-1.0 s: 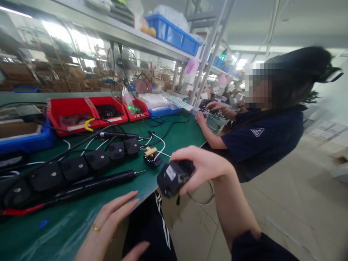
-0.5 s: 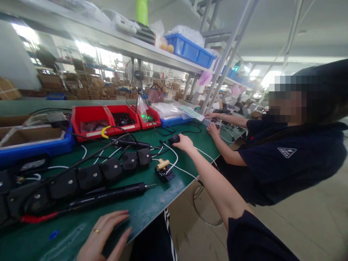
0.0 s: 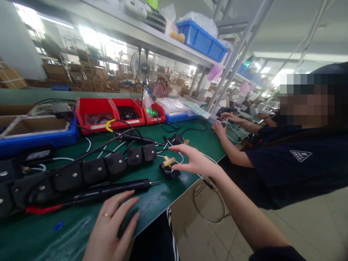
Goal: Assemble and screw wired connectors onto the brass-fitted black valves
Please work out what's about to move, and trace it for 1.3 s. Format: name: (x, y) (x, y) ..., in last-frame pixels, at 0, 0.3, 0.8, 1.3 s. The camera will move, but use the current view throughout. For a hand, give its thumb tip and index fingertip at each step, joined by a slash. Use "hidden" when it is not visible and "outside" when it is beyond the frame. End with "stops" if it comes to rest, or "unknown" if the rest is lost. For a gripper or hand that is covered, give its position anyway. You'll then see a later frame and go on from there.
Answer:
black valve with brass T-fitting and white wire: (170, 167) (169, 172) (163, 188) hidden
black electric screwdriver: (103, 192) (103, 192) (103, 192) (91, 197)
left hand: (135, 214)/(138, 199) (135, 204)/(139, 190) (166, 196)/(159, 177) (178, 187)/(173, 177)
right hand: (171, 167)/(168, 150) (166, 173)/(163, 162) (164, 196)/(160, 183) (109, 208)/(107, 192)

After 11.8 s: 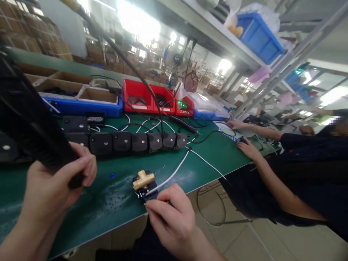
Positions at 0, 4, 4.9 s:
right hand: (153, 206)/(147, 208) (151, 167)/(142, 169) (175, 178)/(171, 181)

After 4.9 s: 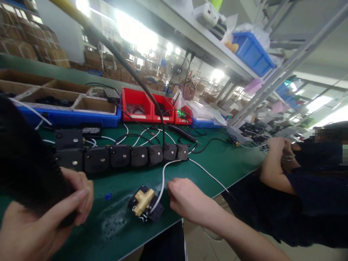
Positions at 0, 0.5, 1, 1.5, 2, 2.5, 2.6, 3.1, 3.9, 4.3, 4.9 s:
black valve with brass T-fitting and white wire: (145, 204) (146, 196) (147, 190) hidden hidden hidden hidden hidden hidden hidden (142, 195)
black electric screwdriver: hidden (54, 150) (70, 152) (70, 154) (85, 157) (76, 151) (74, 152) (74, 152) (175, 171) (237, 198) (254, 183)
right hand: (177, 195)/(173, 198) (133, 209)/(127, 215) (133, 199)/(131, 205) (136, 196)/(132, 202) (133, 200)/(132, 206) (139, 195)/(135, 201) (139, 194)/(135, 202) (135, 198)/(133, 203) unknown

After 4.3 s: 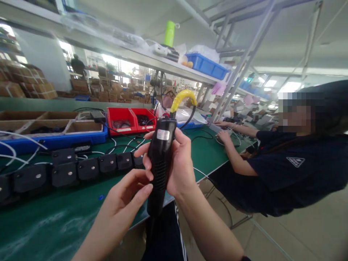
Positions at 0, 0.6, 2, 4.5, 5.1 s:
black valve with brass T-fitting and white wire: hidden (134, 194) (135, 200) (138, 202) (140, 192)
black electric screwdriver: (162, 161) (171, 152) (161, 144) (149, 155) (185, 147)
left hand: (151, 182)/(153, 180) (139, 187)/(135, 181) (137, 188)/(139, 186) (140, 186)/(141, 197) (150, 178)/(142, 184)
right hand: (174, 125)/(147, 138) (171, 122)/(153, 142) (178, 113)/(140, 151) (154, 140)/(133, 169) (211, 127)/(168, 151)

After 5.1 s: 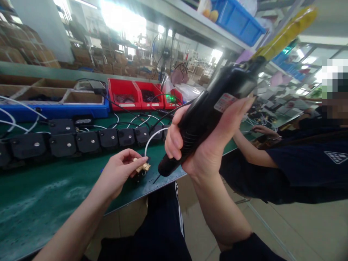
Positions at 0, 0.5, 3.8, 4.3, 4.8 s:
black valve with brass T-fitting and white wire: (140, 170) (136, 171) hidden hidden (138, 179)
black electric screwdriver: (202, 120) (171, 114) (165, 129) (156, 127) (157, 131)
left hand: (152, 157)/(143, 162) (144, 160)/(138, 167) unknown
right hand: (260, 81)/(175, 125) (194, 93)/(140, 130) unknown

